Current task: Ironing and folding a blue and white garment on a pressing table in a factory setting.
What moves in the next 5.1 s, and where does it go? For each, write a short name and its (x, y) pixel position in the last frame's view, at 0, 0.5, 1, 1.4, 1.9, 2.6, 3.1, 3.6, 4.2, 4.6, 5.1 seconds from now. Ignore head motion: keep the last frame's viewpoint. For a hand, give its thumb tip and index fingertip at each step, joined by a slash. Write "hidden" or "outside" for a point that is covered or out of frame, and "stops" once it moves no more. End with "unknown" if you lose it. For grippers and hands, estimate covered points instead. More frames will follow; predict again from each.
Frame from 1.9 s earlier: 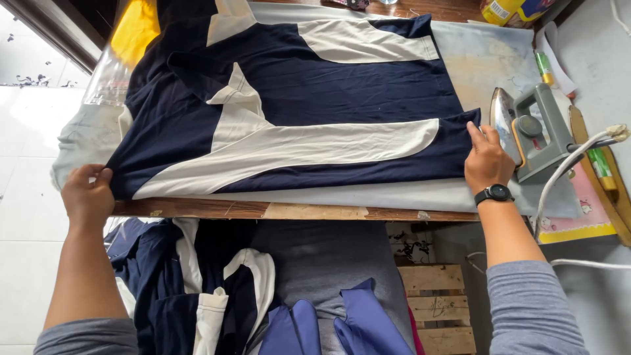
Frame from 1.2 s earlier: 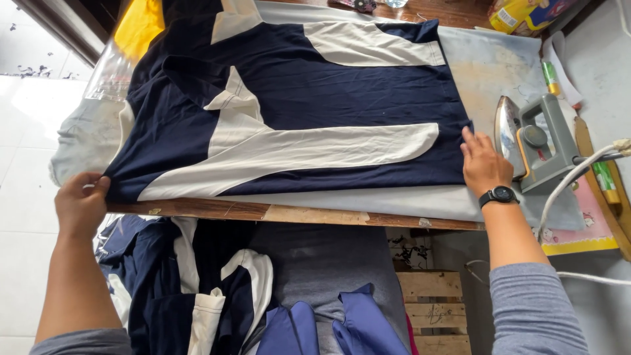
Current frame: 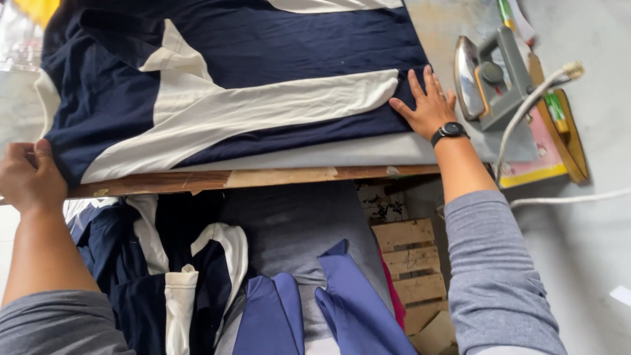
navy and white shirt: (242, 64) (238, 58) (232, 54) (237, 63) (234, 71) (238, 67) (236, 58) (232, 56) (233, 55) (233, 63) (234, 61)
grey corded clothes iron: (490, 79) (490, 79) (490, 79) (488, 63) (440, 71) (314, 105) (254, 98) (198, 118) (151, 137) (180, 140) (261, 98)
right hand: (392, 100)/(411, 71) (402, 126)/(417, 101) (390, 114)/(409, 86) (451, 44)/(467, 25) (416, 57)/(452, 52) (281, 110)/(316, 89) (220, 96)/(255, 77) (176, 143)/(186, 104) (119, 160)/(136, 127) (144, 158)/(169, 128) (224, 102)/(256, 76)

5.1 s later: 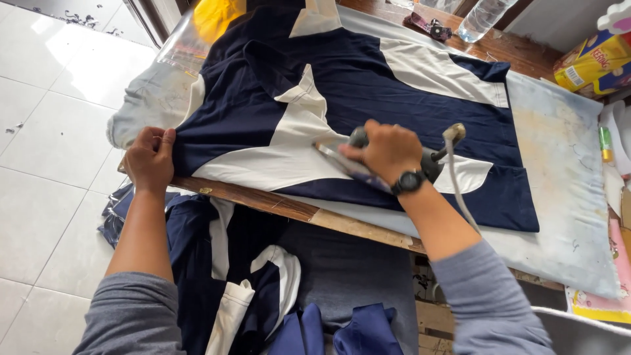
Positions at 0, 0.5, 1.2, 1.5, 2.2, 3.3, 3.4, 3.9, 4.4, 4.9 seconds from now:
grey corded clothes iron: (375, 161) (380, 159) (293, 163) (285, 163) (522, 195) (448, 167) (435, 179) (379, 166) (314, 172) (435, 185)
right hand: (340, 154)/(373, 139) (349, 158)/(373, 139) (259, 175)/(280, 146) (252, 175)/(273, 148) (501, 182)/(533, 187) (420, 152)/(450, 151) (405, 177)/(433, 168) (345, 161)/(372, 155) (282, 180)/(308, 160) (412, 159)/(429, 168)

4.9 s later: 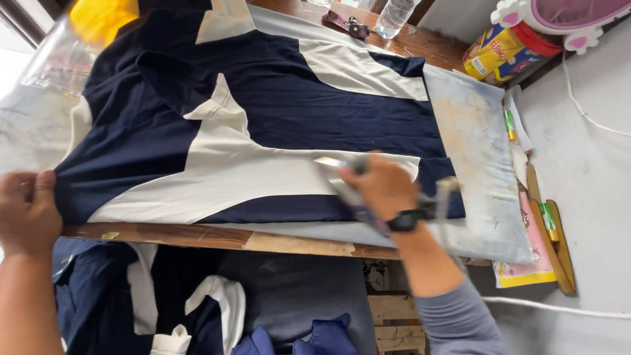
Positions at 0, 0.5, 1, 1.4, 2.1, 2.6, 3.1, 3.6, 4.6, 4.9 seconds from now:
navy and white shirt: (276, 126) (275, 124) (270, 116) (273, 123) (271, 135) (269, 168) (278, 165) (281, 159) (244, 165) (245, 173)
grey corded clothes iron: (365, 192) (409, 199) (416, 107) (486, 146) stops
left hand: (46, 173)/(39, 182) (39, 176)/(41, 187) (59, 181)/(54, 190) (55, 180)/(50, 191) (45, 173)/(31, 186) (108, 207)/(96, 198) (154, 184)/(150, 177) (155, 93)/(145, 87) (135, 216)/(120, 198) (117, 225)/(115, 198)
right hand: (339, 169)/(359, 174) (383, 201)/(412, 190) (397, 82)/(422, 89) (472, 123)/(517, 117) (488, 228)/(450, 207) (372, 233)/(367, 204) (255, 121)/(266, 119) (258, 132)/(261, 118) (243, 213)/(254, 199) (238, 235)/(242, 203)

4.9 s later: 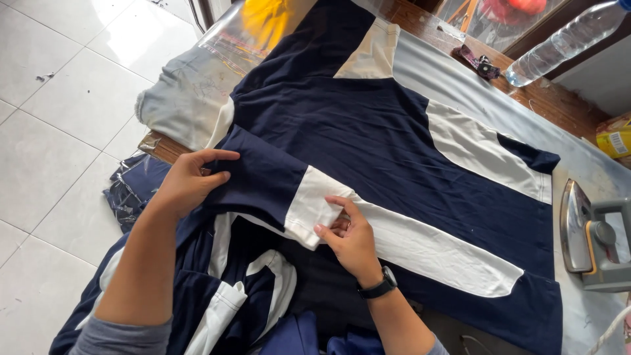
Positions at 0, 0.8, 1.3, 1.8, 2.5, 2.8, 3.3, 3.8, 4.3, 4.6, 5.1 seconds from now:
navy and white shirt: (360, 176) (370, 167) (391, 163) (372, 167) (359, 176) (359, 176) (359, 176) (361, 149) (363, 147) (378, 147) (378, 147)
grey corded clothes iron: (596, 235) (596, 235) (598, 236) (478, 209) (296, 168) (282, 159) (371, 150) (352, 159) (325, 119) (338, 130) (547, 183)
left hand: (227, 181)/(233, 158) (240, 154)/(242, 122) (240, 153)/(240, 126) (235, 156)/(241, 132) (191, 133)/(183, 117) (186, 173)/(162, 168) (176, 157)/(164, 139) (252, 86)/(243, 85) (235, 73)/(232, 76) (235, 68)/(230, 76) (226, 72)/(223, 77)
right hand: (318, 226)/(330, 199) (321, 206)/(344, 177) (536, 199)/(582, 189) unknown

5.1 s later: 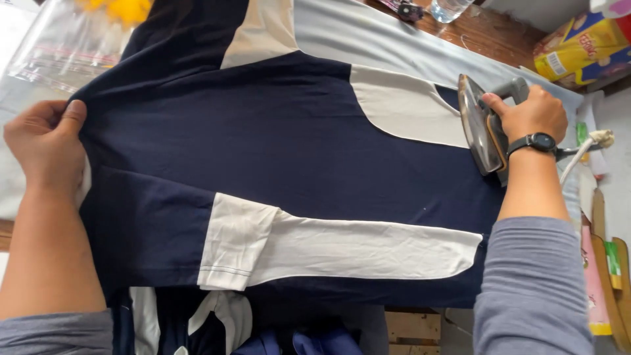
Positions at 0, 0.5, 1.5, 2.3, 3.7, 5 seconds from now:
navy and white shirt: (291, 168) (294, 170) (278, 169) (271, 163) (276, 167) (281, 160)
grey corded clothes iron: (496, 128) (486, 173) (352, 98) (227, 89) (350, 79) (478, 130)
left hand: (83, 102)/(80, 109) (70, 104)/(66, 108) (82, 97)/(83, 105) (85, 95)/(87, 104) stops
right hand: (480, 96)/(515, 106) (470, 152)/(506, 158) (330, 92)/(370, 74) (191, 84)/(230, 63) (320, 65)/(365, 53) (466, 95)/(508, 106)

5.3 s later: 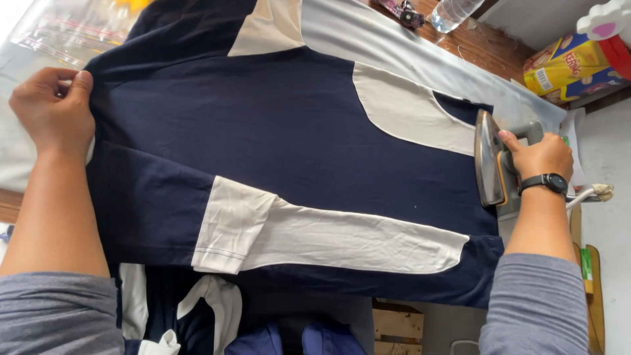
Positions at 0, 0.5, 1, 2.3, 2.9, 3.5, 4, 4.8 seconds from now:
navy and white shirt: (286, 153) (290, 148) (292, 148) (284, 152) (291, 159) (282, 153) (282, 154) (285, 165)
grey corded clothes iron: (505, 163) (353, 180) (404, 238) (234, 208) (157, 189) (225, 234) (349, 164) (544, 186)
left hand: (86, 73)/(83, 82) (87, 73)/(84, 81) (88, 74)/(86, 81) (91, 72)/(90, 83) (83, 75)/(80, 78) (86, 78)/(84, 81) (84, 76)/(79, 79) (114, 53)/(94, 70)
right hand: (499, 133)/(530, 152) (336, 187)/(372, 170) (387, 241)/(428, 233) (201, 205)/(250, 186) (115, 191)/(166, 159) (200, 247)/(240, 219) (335, 154)/(375, 147) (525, 147)/(551, 133)

